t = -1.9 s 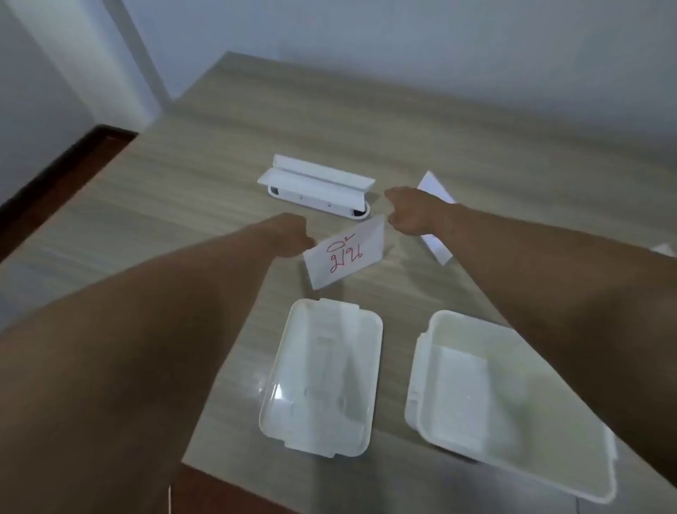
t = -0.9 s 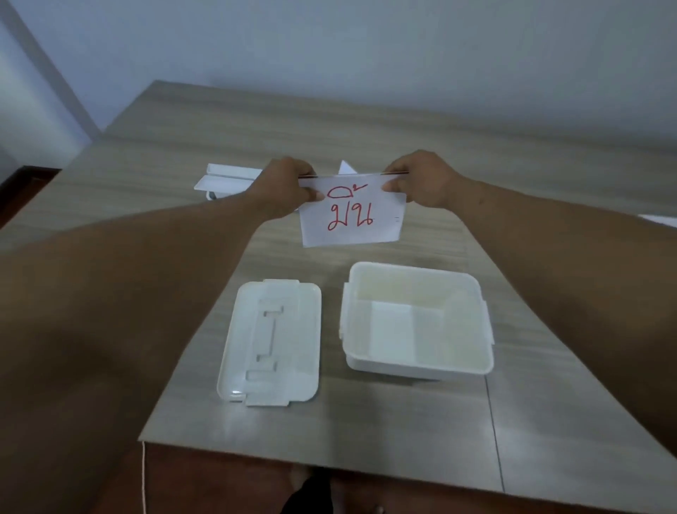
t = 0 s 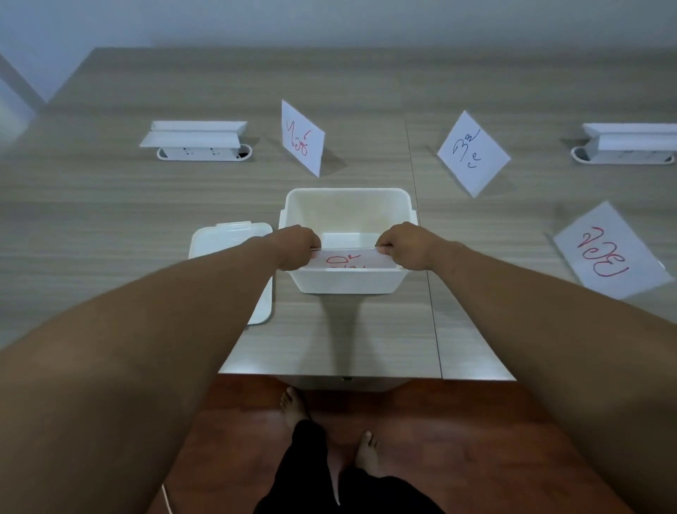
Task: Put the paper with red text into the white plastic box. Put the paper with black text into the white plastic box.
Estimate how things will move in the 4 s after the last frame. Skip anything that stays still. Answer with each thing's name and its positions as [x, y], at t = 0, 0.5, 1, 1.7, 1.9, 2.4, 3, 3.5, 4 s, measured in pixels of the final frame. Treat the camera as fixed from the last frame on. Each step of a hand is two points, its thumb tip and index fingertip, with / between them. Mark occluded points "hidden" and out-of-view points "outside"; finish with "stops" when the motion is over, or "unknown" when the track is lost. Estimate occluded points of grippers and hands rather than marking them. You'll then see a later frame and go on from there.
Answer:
paper card with red text ไอซ์: [303, 139] [303, 139] [303, 137] [317, 125] [328, 131] [348, 222] [346, 266] [348, 273] [348, 273]
left hand: [307, 251]/[313, 259] [290, 173]/[294, 172] [274, 107]/[281, 92] [290, 98]/[289, 95] [295, 104]/[294, 95] [315, 198]/[315, 194] [319, 252]/[312, 259] [375, 151]/[353, 161] [467, 119]/[468, 105]
right hand: [389, 248]/[395, 257] [377, 179]/[373, 189] [322, 127]/[327, 122] [339, 105]/[335, 105] [352, 102]/[352, 97] [378, 189]/[375, 187] [373, 252]/[368, 258] [457, 178]/[456, 191] [515, 159]/[521, 150]

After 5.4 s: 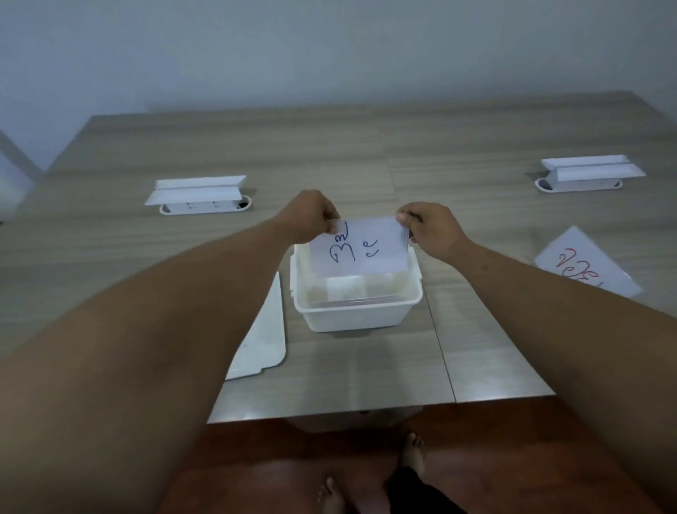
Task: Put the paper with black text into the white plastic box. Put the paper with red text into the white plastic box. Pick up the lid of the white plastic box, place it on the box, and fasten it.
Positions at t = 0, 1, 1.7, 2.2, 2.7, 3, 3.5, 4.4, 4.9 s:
paper card with black text: [360, 246] [354, 305] [354, 305] [354, 305] [354, 305] [354, 305] hidden hidden hidden
paper card with red text จอย: [584, 266] [584, 266] [584, 266] [573, 278] [486, 215] [368, 204] [352, 277] [351, 300] [351, 300]
left hand: [334, 235]/[334, 227] [355, 267]/[347, 274] [559, 225]/[554, 214] [586, 246]/[588, 243] [486, 186]/[483, 186] [350, 180]/[348, 177] [326, 261]/[326, 259] [291, 260]/[293, 261] [198, 272]/[204, 276]
right hand: [404, 215]/[398, 223] [421, 266]/[421, 263] [636, 266]/[643, 254] [631, 286]/[622, 279] [546, 203]/[535, 202] [412, 180]/[405, 182] [382, 247]/[375, 244] [366, 260]/[371, 268] [272, 253]/[265, 254]

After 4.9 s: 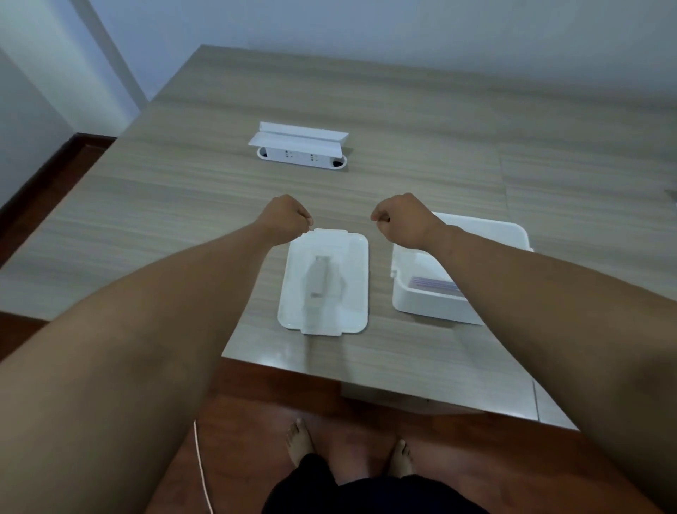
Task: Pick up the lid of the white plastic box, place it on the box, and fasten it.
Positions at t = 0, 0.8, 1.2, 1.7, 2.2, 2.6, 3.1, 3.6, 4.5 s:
white plastic box lid: [324, 281] [316, 278] [313, 214] [378, 147] [482, 131] [530, 137] [478, 239] [466, 258] [459, 254]
left hand: [306, 223]/[310, 228] [277, 270]/[276, 278] [272, 193]/[267, 197] [337, 182]/[335, 149] [425, 137]/[408, 142] [463, 140]/[455, 140] [418, 233]/[400, 250] [406, 255]/[392, 267] [405, 249]/[387, 256]
right hand: [386, 221]/[375, 220] [359, 286]/[355, 284] [362, 222]/[359, 219] [440, 164]/[434, 154] [526, 185]/[521, 191] [589, 163]/[572, 175] [542, 246]/[541, 265] [527, 266]/[531, 282] [526, 264]/[517, 268]

